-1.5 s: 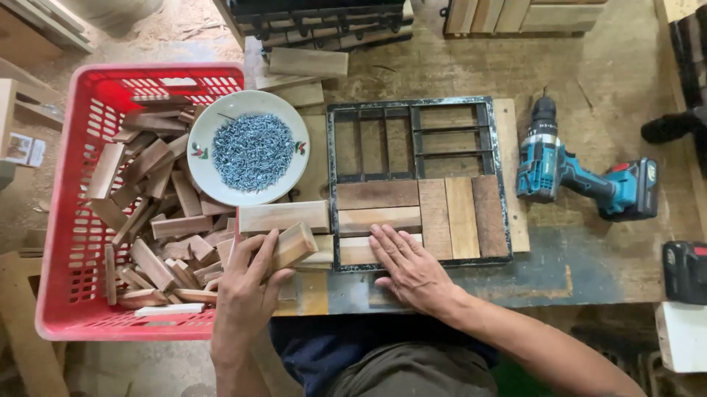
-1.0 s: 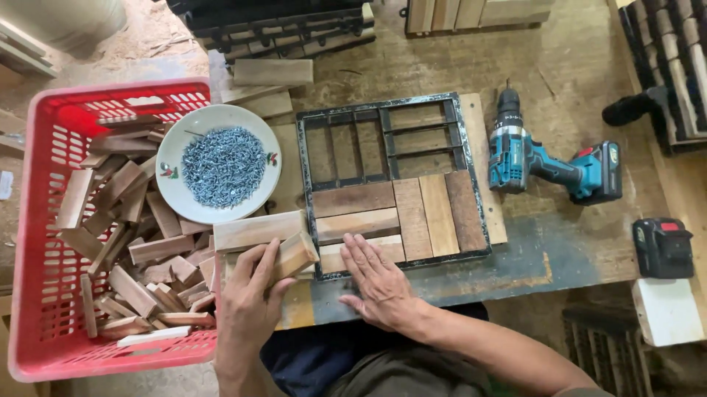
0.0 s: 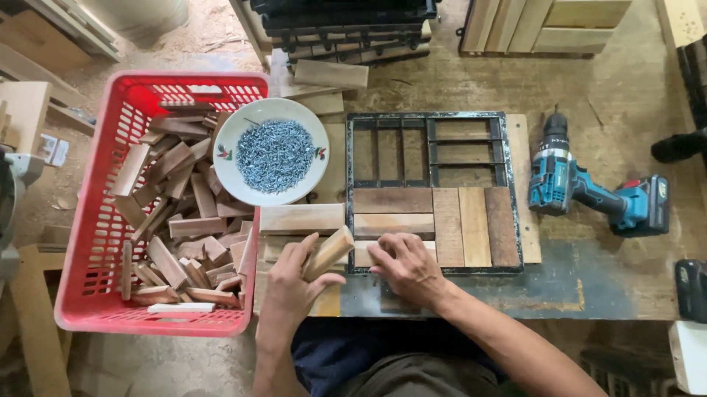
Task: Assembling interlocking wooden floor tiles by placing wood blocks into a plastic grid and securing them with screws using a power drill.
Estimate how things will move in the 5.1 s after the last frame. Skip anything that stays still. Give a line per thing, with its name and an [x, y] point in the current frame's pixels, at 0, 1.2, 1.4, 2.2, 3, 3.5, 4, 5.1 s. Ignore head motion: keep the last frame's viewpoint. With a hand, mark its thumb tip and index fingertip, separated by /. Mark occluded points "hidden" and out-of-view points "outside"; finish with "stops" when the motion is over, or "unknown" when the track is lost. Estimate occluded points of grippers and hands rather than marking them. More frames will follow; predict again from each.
brown wooden slat: [328, 254] [417, 219] [430, 207] [461, 139] [459, 120] stops
left hand: [345, 282]/[317, 234] [399, 243]/[395, 200] [410, 229]/[408, 189] [455, 165]/[416, 124] [442, 140]/[427, 107] [432, 140]/[427, 116] [435, 148]/[421, 96] [266, 224]/[250, 209]
right hand: [370, 266]/[372, 247] [445, 225]/[434, 207] [458, 211]/[448, 195] [471, 157]/[466, 139] [470, 155]/[463, 117] [491, 142]/[486, 123] [492, 112]/[492, 99] [326, 234]/[314, 204]

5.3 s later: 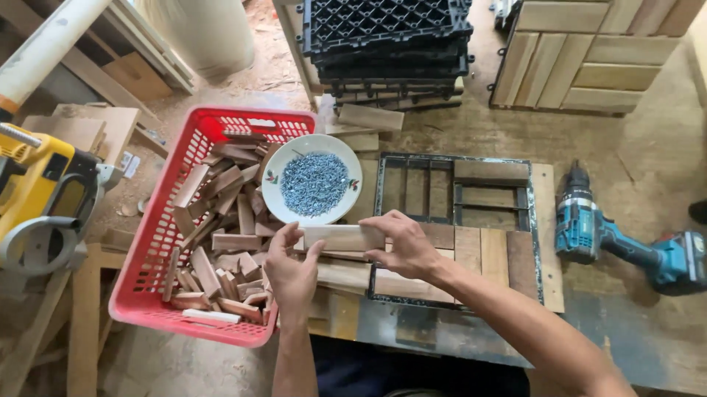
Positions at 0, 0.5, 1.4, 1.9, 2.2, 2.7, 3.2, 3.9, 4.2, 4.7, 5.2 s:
light tan wooden slat: [344, 238] [474, 200] [481, 194] [486, 195] [482, 196] [483, 195] [479, 196] [476, 195] [480, 215] stops
left hand: [324, 245]/[299, 225] [455, 209]/[454, 187] [458, 219]/[455, 186] [460, 222]/[452, 185] [454, 221]/[450, 184] [457, 224]/[454, 185] [453, 223]/[451, 192] [450, 216]/[450, 184] [435, 206]/[439, 184] [451, 212]/[452, 197] [464, 216]/[454, 200]
right hand: [369, 256]/[361, 224] [485, 212]/[483, 190] [486, 208]/[498, 186] [495, 210]/[509, 181] [501, 212]/[501, 187] [506, 211]/[502, 184] [502, 214]/[503, 194] [490, 206]/[492, 185] [492, 228]/[493, 206] [492, 231]/[489, 208] [503, 229]/[495, 209]

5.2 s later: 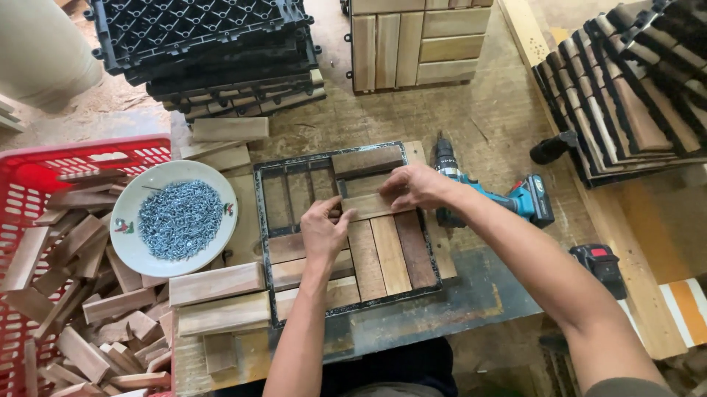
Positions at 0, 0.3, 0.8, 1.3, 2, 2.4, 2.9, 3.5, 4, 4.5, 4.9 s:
light tan wooden slat: [372, 205] [376, 205] [376, 205] [380, 204] [378, 204] [374, 205] [341, 171] [326, 183] [324, 192] stops
left hand: [353, 211]/[341, 197] [360, 216]/[341, 197] [347, 212]/[331, 196] [319, 230]/[309, 209] [348, 237]/[329, 222] [348, 238]/[329, 222] [336, 229]/[316, 206] [315, 201]/[317, 180] [322, 224]/[311, 177] [316, 224]/[303, 175] [315, 221]/[304, 173]
right hand: [394, 212]/[382, 194] [415, 211]/[407, 196] [408, 212]/[400, 192] [414, 212]/[414, 197] [408, 212]/[395, 195] [409, 214]/[398, 198] [347, 199]/[364, 184] [316, 212]/[331, 198] [326, 232]/[312, 167] [326, 222]/[306, 156] [322, 211]/[305, 169]

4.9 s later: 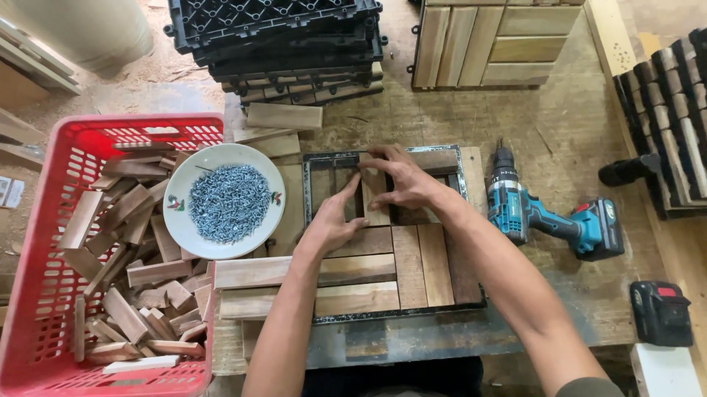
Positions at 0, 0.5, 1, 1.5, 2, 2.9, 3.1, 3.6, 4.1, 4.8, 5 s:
light tan wooden slat: [374, 192] [376, 183] [377, 180] [374, 170] [375, 179] [382, 202] [380, 203] [382, 203] [379, 191] [357, 191] [350, 203]
left hand: [366, 222]/[359, 170] [371, 218]/[359, 172] [372, 211]/[360, 172] [369, 206]/[361, 169] [370, 205]/[361, 165] [378, 212]/[361, 169] [374, 212]/[361, 171] [377, 217]/[361, 171] [365, 201]/[364, 175] [299, 198]/[300, 177] [298, 199]/[303, 179]
right hand: [371, 211]/[359, 166] [365, 185]/[366, 174] [365, 166]/[366, 162] [362, 147]/[367, 141] [359, 145]/[362, 140] [353, 158]/[360, 149] [356, 162]/[357, 152] [360, 158]/[369, 152] [362, 148]/[366, 137] [347, 132]/[351, 126] [333, 159]/[336, 152]

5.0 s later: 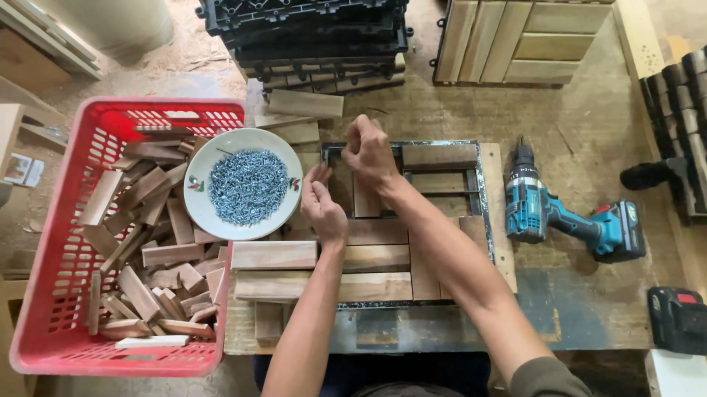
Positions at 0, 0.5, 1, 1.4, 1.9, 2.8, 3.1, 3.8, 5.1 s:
pale wooden slat: [274, 255] [274, 255] [274, 255] [274, 255] [291, 256] [396, 207] [437, 180] [430, 181] [442, 176]
left hand: [315, 184]/[320, 165] [324, 180]/[327, 162] [392, 207]/[352, 172] [385, 200]/[356, 167] [293, 278]/[294, 239] [388, 224]/[390, 197] [400, 243]/[382, 205] [427, 215]/[404, 180] [411, 194]/[402, 162]
right hand: [350, 147]/[354, 139] [349, 158]/[356, 158] [385, 77]/[375, 67] [357, 119]/[367, 116] [325, 258]/[319, 234] [408, 233]/[396, 203] [451, 192]/[434, 176] [441, 191]/[434, 173] [472, 189]/[475, 165]

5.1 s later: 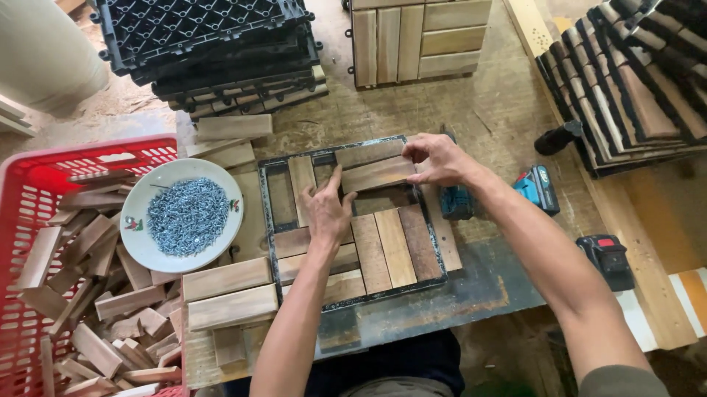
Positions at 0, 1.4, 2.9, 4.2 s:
pale wooden slat: [378, 174] [377, 197] [332, 184] [330, 181]
left hand: [355, 197]/[340, 168] [357, 212]/[348, 194] [334, 224]/[324, 181] [363, 245]/[340, 196]
right hand: [407, 182]/[405, 159] [409, 210]/[404, 185] [338, 204]/[337, 198] [360, 174]/[355, 144]

